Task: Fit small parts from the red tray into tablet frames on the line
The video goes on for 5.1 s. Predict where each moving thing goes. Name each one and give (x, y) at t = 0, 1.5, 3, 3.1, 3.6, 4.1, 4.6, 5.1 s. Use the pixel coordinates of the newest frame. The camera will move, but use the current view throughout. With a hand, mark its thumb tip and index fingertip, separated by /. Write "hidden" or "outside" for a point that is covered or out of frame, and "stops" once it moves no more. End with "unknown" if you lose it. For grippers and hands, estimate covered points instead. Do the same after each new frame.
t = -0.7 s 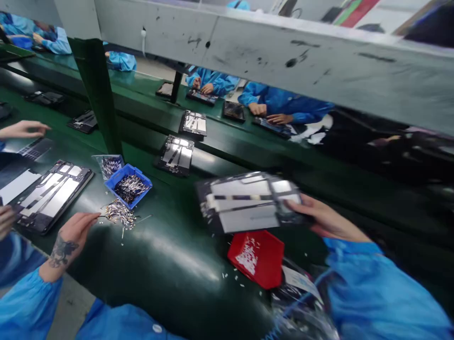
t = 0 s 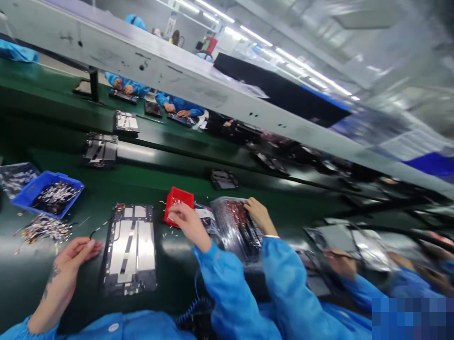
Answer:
thin black cable: (97, 230) (129, 239) (142, 238) (141, 238) (143, 236) (176, 213) (184, 203) (184, 206)
left hand: (96, 244)/(91, 244) (132, 240)/(127, 244) (145, 242)/(140, 245) (144, 241)/(140, 244) (150, 242)/(144, 240) (177, 226)/(176, 215) (181, 204)/(182, 206) (181, 210)/(184, 211)
right hand: (171, 217)/(167, 214) (179, 249)/(182, 251) (149, 239)/(157, 249) (149, 239)/(156, 249) (151, 238)/(158, 240) (180, 206)/(182, 215) (191, 202)/(188, 202) (186, 206)/(186, 213)

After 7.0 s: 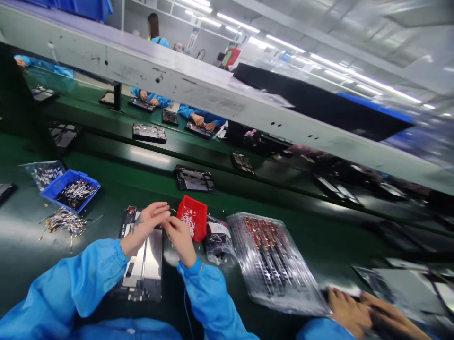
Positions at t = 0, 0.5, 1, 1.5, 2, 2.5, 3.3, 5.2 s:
black tablet frame with silver panels: (142, 255) (142, 255) (142, 255) (142, 255) (142, 255) (142, 255) (142, 255) (146, 176)
black tablet frame with silver panels: (194, 178) (194, 178) (194, 178) (194, 178) (194, 178) (194, 178) (194, 178) (211, 146)
thin black cable: (170, 212) (132, 242) (121, 239) (123, 239) (127, 234) (129, 233) (129, 231) hidden
left hand: (168, 212)/(167, 207) (131, 247)/(127, 256) (115, 242)/(118, 234) (118, 243)/(120, 232) (118, 243)/(126, 243) (118, 243)/(130, 240) (119, 243)/(130, 240) (135, 197)/(141, 186)
right hand: (162, 218)/(161, 226) (132, 243)/(138, 252) (127, 240)/(131, 249) (126, 240)/(127, 245) (130, 230)/(131, 234) (131, 231)/(131, 232) (133, 229)/(136, 230) (234, 149)/(234, 148)

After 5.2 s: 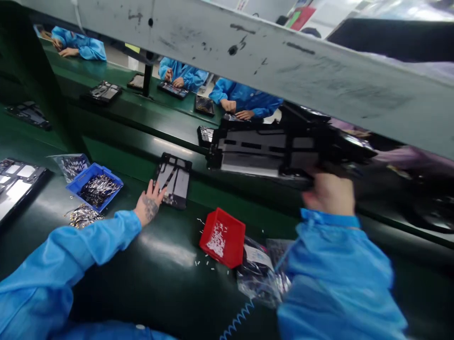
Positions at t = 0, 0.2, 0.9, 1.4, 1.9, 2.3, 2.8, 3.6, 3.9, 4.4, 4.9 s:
black tablet frame with silver panels: (173, 179) (176, 165) (160, 166) stops
black tablet frame with silver panels: (266, 151) (261, 188) (163, 260) stops
thin black cable: hidden hidden (69, 228) (62, 228) (53, 227) (71, 238) (176, 260) (175, 274) (172, 278) (171, 279) (198, 252)
left hand: (158, 201)/(166, 189) (161, 183)/(167, 173) (64, 229)/(64, 229) unknown
right hand: (312, 162)/(312, 161) (296, 188)/(297, 185) (177, 219)/(173, 210) unknown

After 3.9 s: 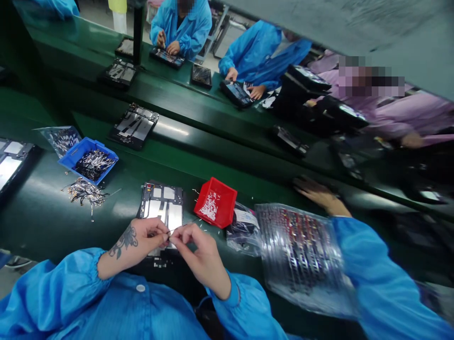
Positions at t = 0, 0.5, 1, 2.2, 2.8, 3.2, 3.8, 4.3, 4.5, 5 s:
thin black cable: (170, 233) (169, 234) (193, 211) (224, 208) (223, 203) (219, 205) (206, 197) (164, 204) (158, 204) (143, 218)
left hand: (169, 236)/(168, 238) (169, 236)/(168, 237) (195, 225)/(188, 216) (219, 212)/(222, 214) (219, 204)/(219, 209) (218, 212)/(220, 215) (205, 196)/(205, 197) (162, 209)/(165, 215) (157, 212)/(162, 212) (133, 222)/(137, 214)
right hand: (175, 237)/(185, 247) (175, 236)/(185, 246) (205, 212)/(200, 206) (232, 206)/(226, 218) (229, 204)/(223, 205) (223, 208)/(218, 209) (195, 202)/(195, 208) (165, 205)/(166, 208) (159, 205)/(165, 215) (145, 219)/(153, 227)

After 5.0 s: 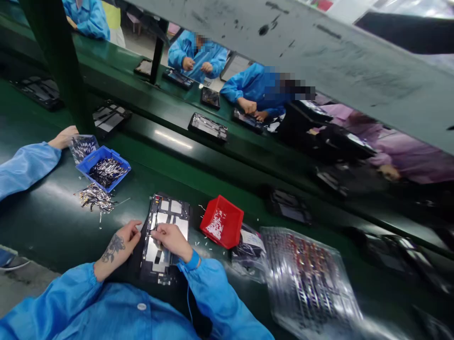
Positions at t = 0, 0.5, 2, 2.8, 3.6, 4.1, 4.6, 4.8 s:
black tablet frame with silver panels: (165, 241) (165, 241) (165, 241) (165, 241) (168, 236) (179, 169) (165, 142) (165, 142)
thin black cable: (149, 230) (150, 230) (156, 224) (155, 222) hidden hidden hidden hidden
left hand: (139, 233)/(143, 225) (144, 232)/(146, 223) (145, 234)/(155, 232) (144, 234)/(155, 232) (144, 276)/(155, 261) (165, 188)/(169, 181) (158, 166)/(163, 155) (100, 189)/(98, 189)
right hand: (152, 232)/(159, 241) (153, 231)/(156, 238) (159, 221)/(158, 223) (160, 214)/(165, 216) (226, 212)/(227, 214) (286, 204)/(291, 208) unknown

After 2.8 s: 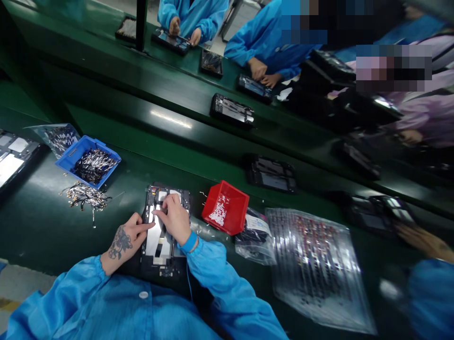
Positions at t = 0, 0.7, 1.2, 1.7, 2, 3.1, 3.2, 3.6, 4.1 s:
black tablet frame with silver panels: (165, 231) (169, 227) (176, 154) (157, 124) stops
black tablet frame with silver panels: (272, 175) (272, 175) (272, 175) hidden hidden (160, 230) (161, 231) (163, 226) (163, 226)
thin black cable: hidden hidden hidden hidden hidden (74, 229) (104, 224) (135, 228) hidden
left hand: (142, 229)/(154, 225) (146, 269)/(156, 254) (162, 177)/(166, 169) (151, 155)/(156, 141) (84, 189)/(84, 188) (71, 238)/(71, 236) (92, 241)/(91, 235) (137, 242)/(133, 237) unknown
right hand: (157, 207)/(163, 208) (231, 202)/(232, 203) (298, 183)/(303, 187) unknown

